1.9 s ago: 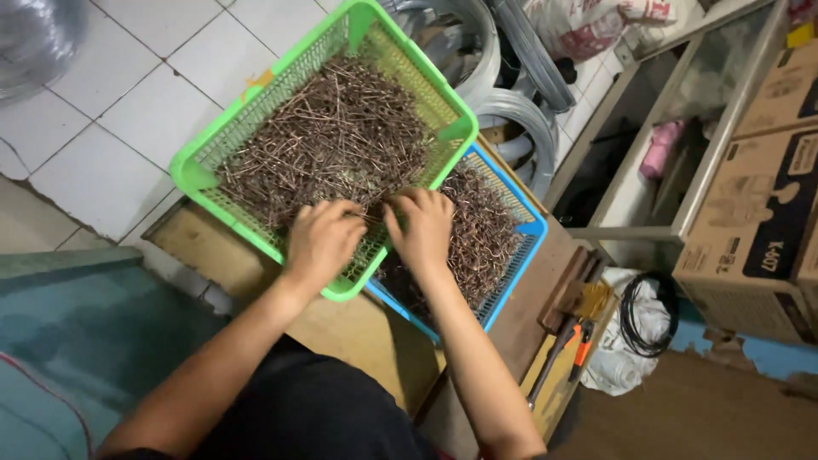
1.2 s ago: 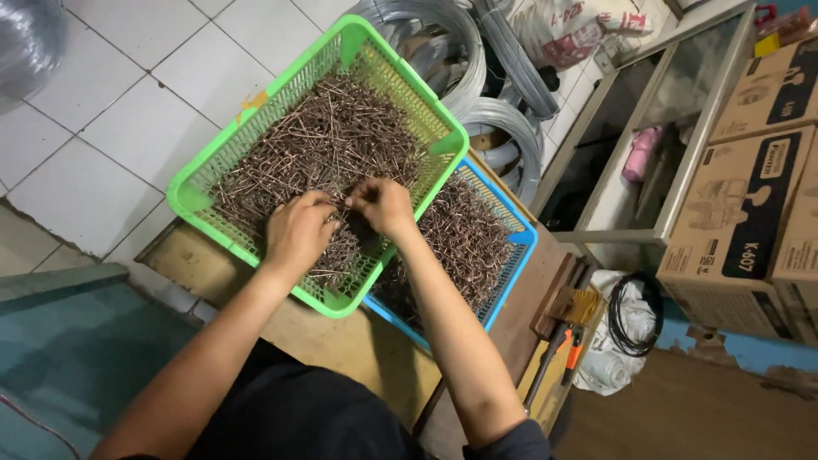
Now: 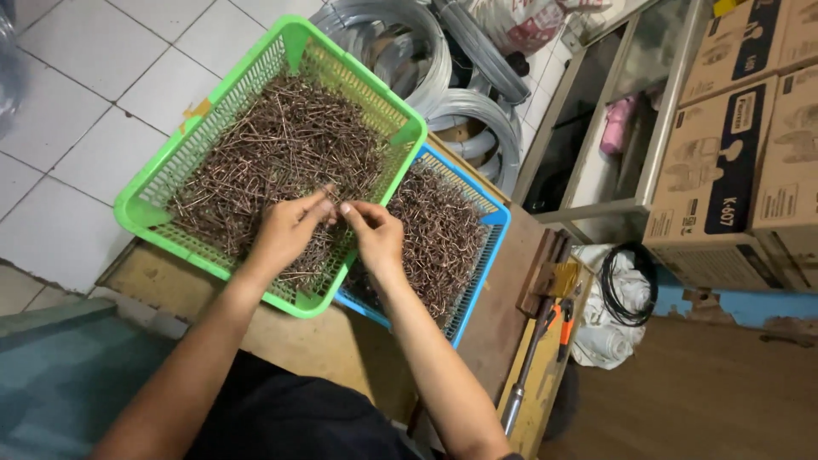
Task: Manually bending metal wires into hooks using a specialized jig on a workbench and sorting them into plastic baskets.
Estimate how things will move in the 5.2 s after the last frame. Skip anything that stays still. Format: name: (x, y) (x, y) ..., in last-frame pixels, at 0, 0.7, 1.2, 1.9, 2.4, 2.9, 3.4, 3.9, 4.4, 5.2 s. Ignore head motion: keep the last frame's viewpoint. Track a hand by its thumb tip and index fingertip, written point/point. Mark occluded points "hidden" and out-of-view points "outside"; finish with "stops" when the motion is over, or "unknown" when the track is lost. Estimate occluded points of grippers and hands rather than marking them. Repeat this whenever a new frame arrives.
metal bending jig lever with chrome handle: (524, 368) (524, 368) (524, 368) (540, 365) (533, 373) (570, 372) (568, 374) (562, 372) (551, 376) (532, 375)
short copper-colored wire: (337, 204) (357, 211) (455, 245) (534, 284) (531, 277) (531, 277) (534, 277) (542, 280) (549, 281) (556, 283)
left hand: (331, 207)/(336, 193) (351, 212)/(348, 196) (433, 239)/(443, 233) (517, 280)/(520, 278) (518, 276)/(518, 274) (522, 266)/(526, 248) (525, 267)/(523, 268) (527, 279)/(527, 279) (545, 281)/(541, 282) (557, 284)/(553, 283)
right hand: (343, 207)/(348, 204) (363, 216)/(355, 222) (473, 258)/(460, 265) (559, 318)/(567, 323) (532, 359)/(542, 370) (567, 357)/(577, 367) (565, 358)/(574, 368) (560, 360)/(570, 368) (549, 360)/(558, 370) (555, 348)/(513, 367)

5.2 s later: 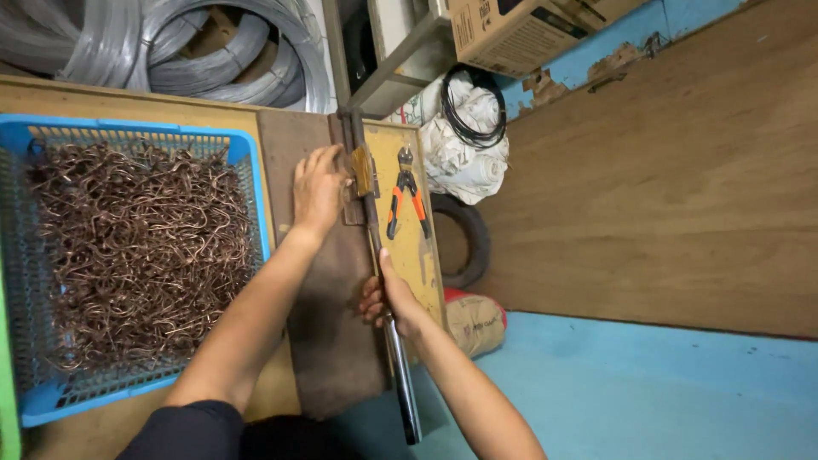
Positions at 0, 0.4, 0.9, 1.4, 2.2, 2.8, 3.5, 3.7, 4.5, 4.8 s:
metal bending jig lever with chrome handle: (385, 287) (385, 290) (379, 283) (380, 281) (381, 286) (416, 261) (400, 277) (382, 282) (372, 294) (372, 294)
short copper-colored wire: (351, 181) hidden hidden hidden hidden (354, 197) (349, 226) (327, 232) (149, 344) hidden
left hand: (352, 182)/(350, 182) (353, 184)/(350, 184) (353, 183)/(351, 181) (353, 180)/(352, 174) (352, 182)/(352, 185) (353, 201)/(354, 201) (333, 233)/(331, 229) (314, 241)/(312, 235) (134, 356)/(137, 348) (97, 307)/(102, 305)
right hand: (387, 250)/(363, 292) (384, 249)/(379, 295) (379, 253)/(373, 294) (381, 250)/(374, 296) (370, 269)/(383, 276) (401, 250)/(417, 253) (387, 265)/(404, 268) (373, 271)/(390, 274) (174, 328)/(166, 313) (118, 272)/(117, 265)

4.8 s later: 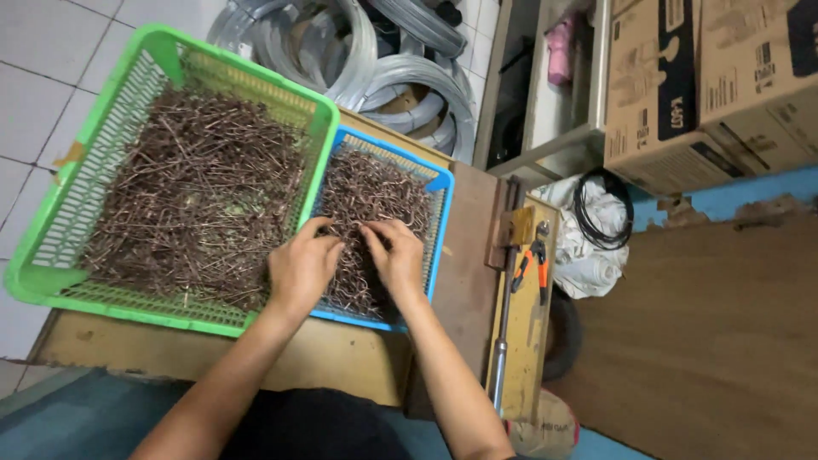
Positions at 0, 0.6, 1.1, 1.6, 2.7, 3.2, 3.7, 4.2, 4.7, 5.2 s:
metal bending jig lever with chrome handle: (504, 321) (504, 321) (504, 321) (504, 321) (500, 325) (545, 316) (530, 318) (504, 331) (516, 327) (505, 325)
short copper-colored wire: hidden hidden hidden (310, 220) (494, 235) (489, 231) (500, 233) (506, 231) hidden hidden
left hand: (341, 249)/(341, 249) (286, 247)/(294, 246) (215, 221)/(213, 208) (290, 227)/(297, 220) (478, 234)/(479, 234) (479, 230)/(476, 230) (492, 234)/(491, 233) (499, 233)/(501, 232) (514, 233)/(509, 235) (513, 231)/(511, 230)
right hand: (362, 231)/(364, 226) (307, 217)/(308, 206) (266, 208)/(263, 200) (328, 213)/(329, 222) (493, 317)/(504, 326) (532, 309)/(549, 321) (520, 313)/(535, 323) (498, 317)/(512, 329) (528, 304)/(485, 332) (508, 305)/(487, 342)

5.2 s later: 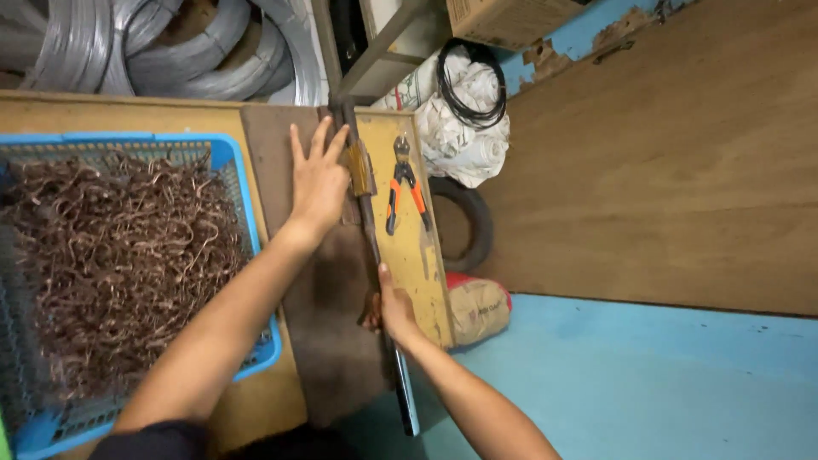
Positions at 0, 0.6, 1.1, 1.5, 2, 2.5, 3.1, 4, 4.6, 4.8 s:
short copper-colored wire: hidden hidden hidden (351, 197) (317, 258) hidden hidden hidden hidden hidden
left hand: (349, 181)/(346, 180) (346, 179)/(345, 181) (345, 185)/(345, 180) (347, 205)/(349, 198) (304, 271)/(305, 263) (155, 395)/(151, 389) outside/(65, 452) outside outside outside
right hand: (380, 267)/(371, 315) (382, 264)/(370, 317) (378, 270)/(372, 291) (389, 274)/(399, 286) (378, 282)/(388, 285) (315, 332)/(315, 313) (117, 376)/(96, 369) outside outside outside/(2, 391)

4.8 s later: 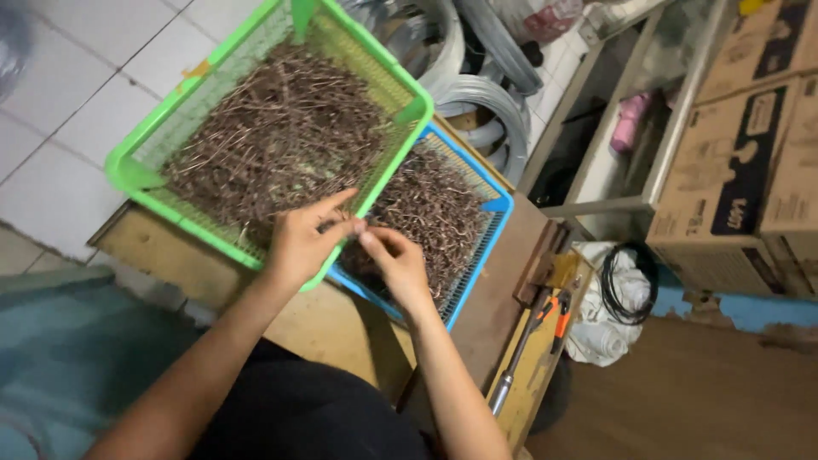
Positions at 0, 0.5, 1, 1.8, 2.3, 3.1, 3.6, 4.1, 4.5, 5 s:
metal bending jig lever with chrome handle: (515, 356) (515, 356) (515, 356) (570, 364) (557, 363) (529, 365) (530, 369) (528, 360) (524, 357) (522, 356)
short copper-colored wire: (359, 224) (482, 287) (514, 313) (531, 267) (539, 271) hidden hidden hidden hidden hidden
left hand: (359, 224)/(354, 192) (472, 288)/(484, 283) (507, 306)/(508, 307) (522, 254)/(527, 241) (531, 265)/(538, 249) (543, 272)/(541, 269) (546, 275)/(547, 270) (547, 273)/(548, 268) (548, 273)/(551, 271) (553, 270)/(554, 270)
right hand: (362, 237)/(364, 231) (500, 282)/(491, 291) (531, 318)/(518, 318) (560, 345)/(568, 356) (548, 347)/(555, 358) (538, 349)/(499, 354) (548, 343)/(520, 376) (536, 342)/(511, 372) (534, 340)/(502, 368) (532, 339)/(499, 367)

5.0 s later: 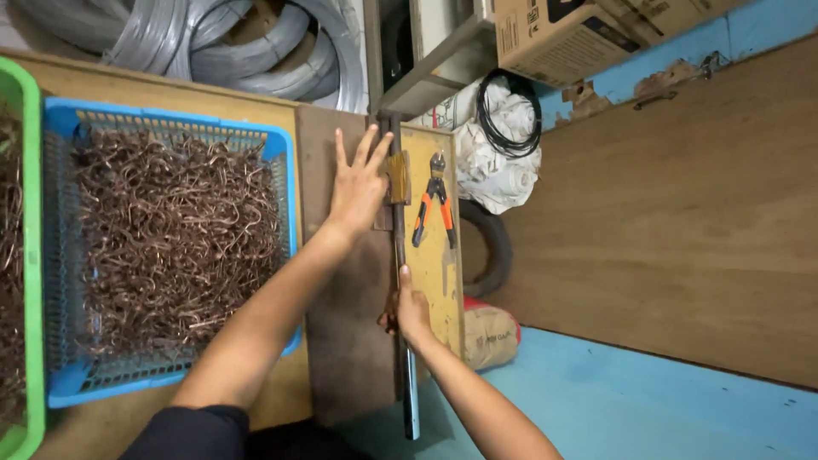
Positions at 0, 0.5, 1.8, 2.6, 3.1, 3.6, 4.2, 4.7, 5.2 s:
metal bending jig lever with chrome handle: (403, 291) (405, 292) (436, 283) (379, 314) stops
short copper-colored wire: hidden hidden hidden hidden hidden hidden hidden outside (79, 291)
left hand: (383, 185)/(384, 184) (386, 191)/(383, 185) (379, 226)/(377, 220) (230, 278)/(242, 272) (183, 179)/(178, 173) outside outside outside (14, 305)/outside
right hand: (406, 267)/(388, 315) (396, 285)/(405, 290) (430, 278)/(436, 281) (306, 268)/(317, 223) (210, 195)/(188, 182) outside outside outside (123, 290)/(125, 274)

